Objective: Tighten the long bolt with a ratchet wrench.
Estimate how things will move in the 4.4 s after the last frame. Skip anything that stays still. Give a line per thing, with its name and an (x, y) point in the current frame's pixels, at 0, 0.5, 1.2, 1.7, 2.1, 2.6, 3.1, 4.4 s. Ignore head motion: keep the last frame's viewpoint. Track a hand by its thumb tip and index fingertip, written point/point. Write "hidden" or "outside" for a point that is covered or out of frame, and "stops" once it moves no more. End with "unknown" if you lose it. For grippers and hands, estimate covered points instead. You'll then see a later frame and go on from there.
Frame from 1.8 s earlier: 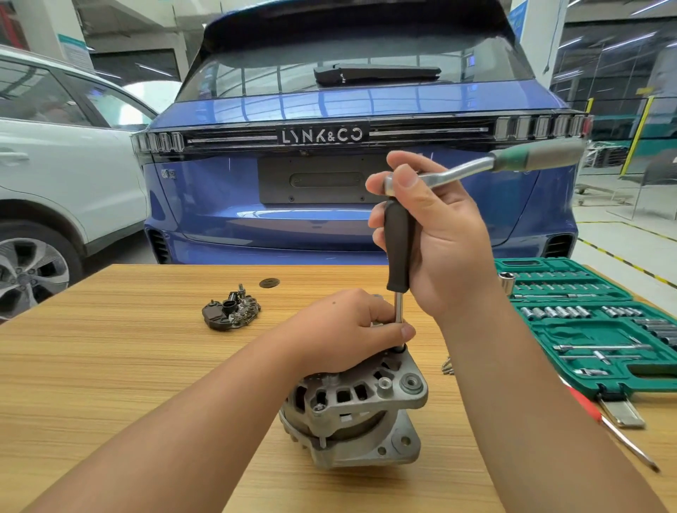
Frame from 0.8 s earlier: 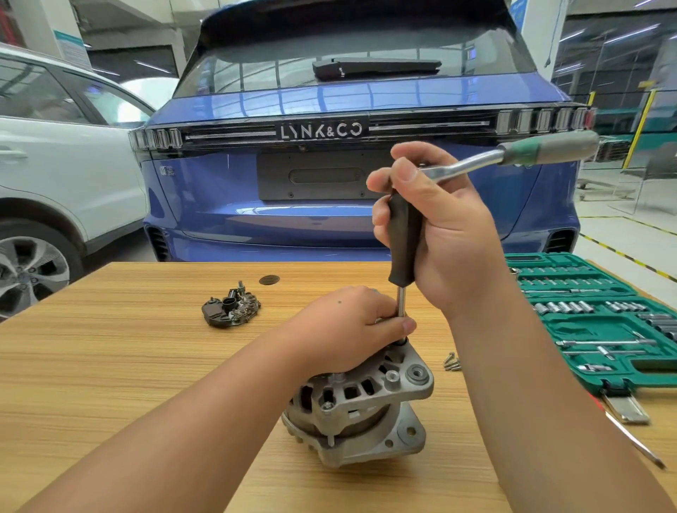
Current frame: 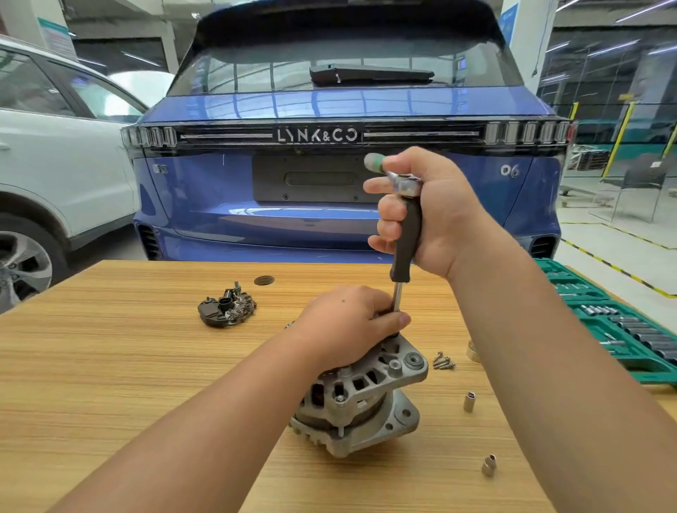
right hand: (384, 173)/(371, 187) (394, 175)/(355, 197) (405, 170)/(382, 183) (379, 206)/(384, 161) (450, 172)/(374, 168) (377, 203)/(375, 173) (424, 177)/(380, 165) (437, 178)/(384, 162)

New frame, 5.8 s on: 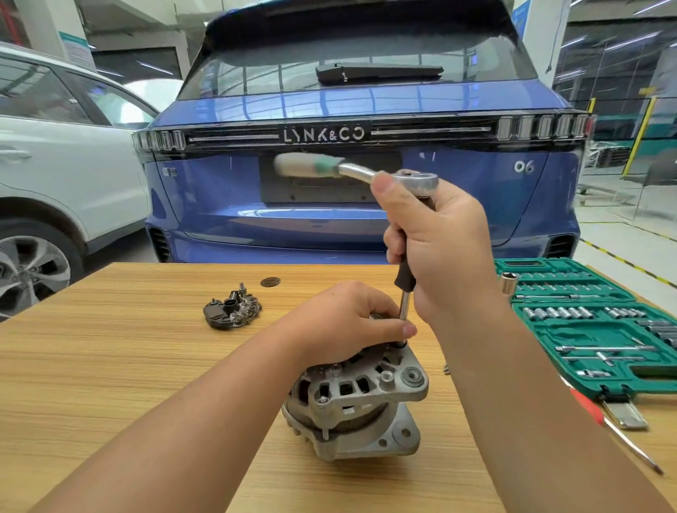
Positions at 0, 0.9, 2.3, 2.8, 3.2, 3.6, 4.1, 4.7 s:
ratchet wrench with green-grey handle and black extension driver: (416, 184) (412, 186) (396, 184) (416, 179) (410, 190) (424, 178) (411, 187) (423, 180)
left hand: (412, 323)/(394, 341) (411, 323)/(395, 334) (412, 321)/(397, 334) (410, 315)/(392, 334) (411, 316)/(397, 331) (416, 314)/(399, 336) (415, 316)/(398, 334) (416, 314)/(402, 329)
right hand: (380, 176)/(384, 196) (437, 166)/(387, 158) (398, 170)/(389, 175) (384, 198)/(405, 160) (410, 174)/(378, 153) (390, 187)/(393, 185) (421, 191)/(383, 153) (398, 199)/(389, 187)

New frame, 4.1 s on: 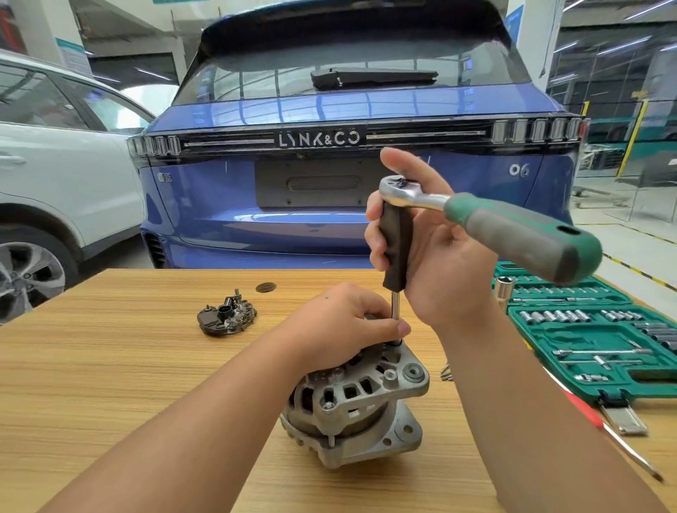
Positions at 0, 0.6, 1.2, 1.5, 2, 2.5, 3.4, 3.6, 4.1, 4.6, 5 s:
ratchet wrench with green-grey handle and black extension driver: (403, 193) (415, 185) (401, 190) (401, 190) (419, 184) (418, 183) (424, 186) (433, 183) (409, 185) (430, 187) (401, 187)
left hand: (410, 322)/(393, 340) (411, 320)/(397, 336) (408, 321)/(396, 334) (410, 321)/(402, 329) (414, 323)/(402, 332) (411, 319)/(394, 340) (414, 323)/(398, 344) (414, 321)/(401, 340) (412, 317)/(381, 340) (411, 333)/(377, 350) (409, 333)/(388, 351)
right hand: (413, 196)/(375, 158) (391, 205)/(381, 192) (403, 201)/(374, 156) (426, 172)/(372, 158) (390, 201)/(374, 200) (387, 206)/(403, 174) (384, 182)/(389, 200) (404, 198)/(394, 182) (421, 196)/(383, 156) (386, 187)/(396, 199) (373, 208)/(377, 171)

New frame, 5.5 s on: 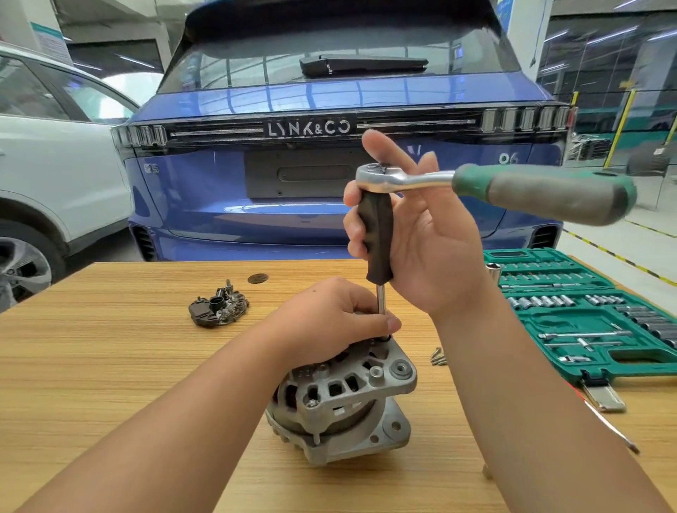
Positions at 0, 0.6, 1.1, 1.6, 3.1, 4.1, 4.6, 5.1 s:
ratchet wrench with green-grey handle and black extension driver: (382, 178) (389, 174) (378, 182) (389, 173) (394, 176) (399, 173) (390, 178) (412, 172)
left hand: (396, 318)/(382, 332) (399, 321)/(381, 336) (402, 323)/(395, 328) (399, 322)/(383, 333) (399, 317)/(384, 332) (402, 317)/(389, 327) (406, 318)/(393, 327) (399, 318)/(387, 330)
right hand: (416, 156)/(353, 142) (353, 203)/(358, 166) (387, 169)/(347, 146) (365, 189)/(358, 175) (361, 193)/(367, 157) (386, 199)/(373, 176) (412, 176)/(360, 142) (367, 181)/(370, 188)

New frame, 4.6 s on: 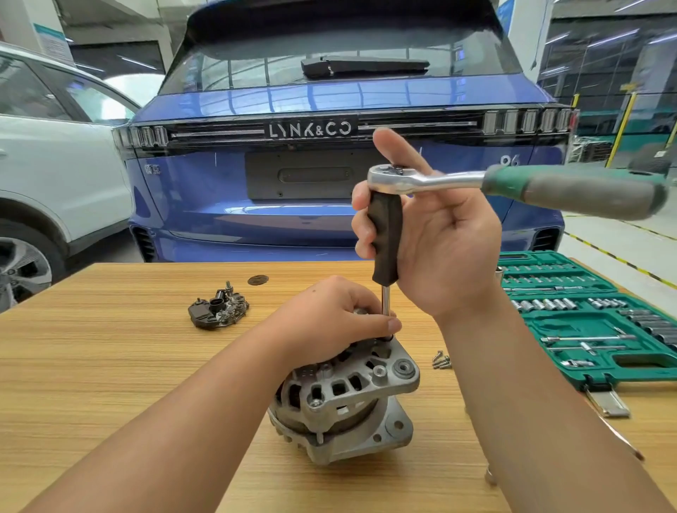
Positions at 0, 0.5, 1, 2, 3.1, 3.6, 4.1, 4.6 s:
ratchet wrench with green-grey handle and black extension driver: (394, 180) (415, 173) (393, 180) (398, 174) (408, 174) (396, 181) (417, 171) (382, 185)
right hand: (416, 177)/(362, 143) (370, 183)/(372, 190) (404, 172)/(358, 151) (368, 195)/(367, 173) (376, 189)/(362, 175) (398, 160)/(366, 154) (384, 182)/(373, 179) (394, 179)/(355, 153)

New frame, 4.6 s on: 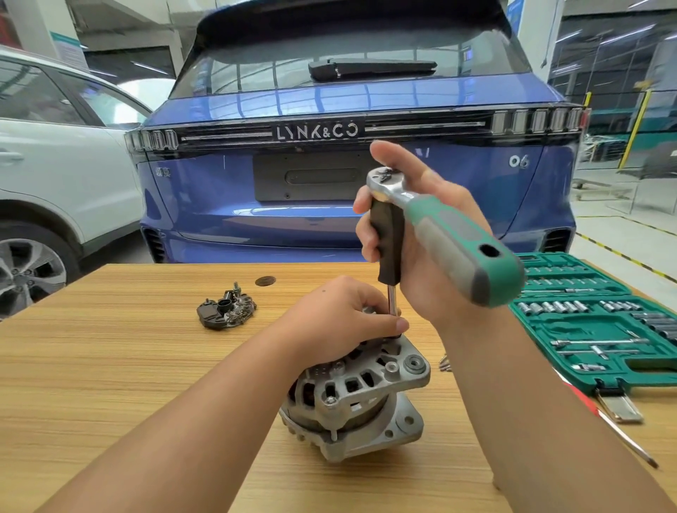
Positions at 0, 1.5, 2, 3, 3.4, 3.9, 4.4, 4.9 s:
ratchet wrench with green-grey handle and black extension driver: (388, 186) (408, 176) (405, 179) (407, 174) (398, 180) (411, 174) (401, 181) (402, 181)
left hand: (408, 320)/(397, 321) (410, 319)/(395, 334) (407, 316)/(391, 331) (414, 321)/(404, 324) (411, 319)/(403, 325) (412, 321)/(396, 335) (411, 321)/(395, 328) (412, 319)/(404, 322)
right hand: (400, 180)/(361, 154) (375, 174)/(381, 188) (380, 192)/(383, 150) (387, 199)/(375, 176) (407, 189)/(368, 158) (377, 173)/(382, 190) (378, 194)/(380, 138) (407, 162)/(378, 154)

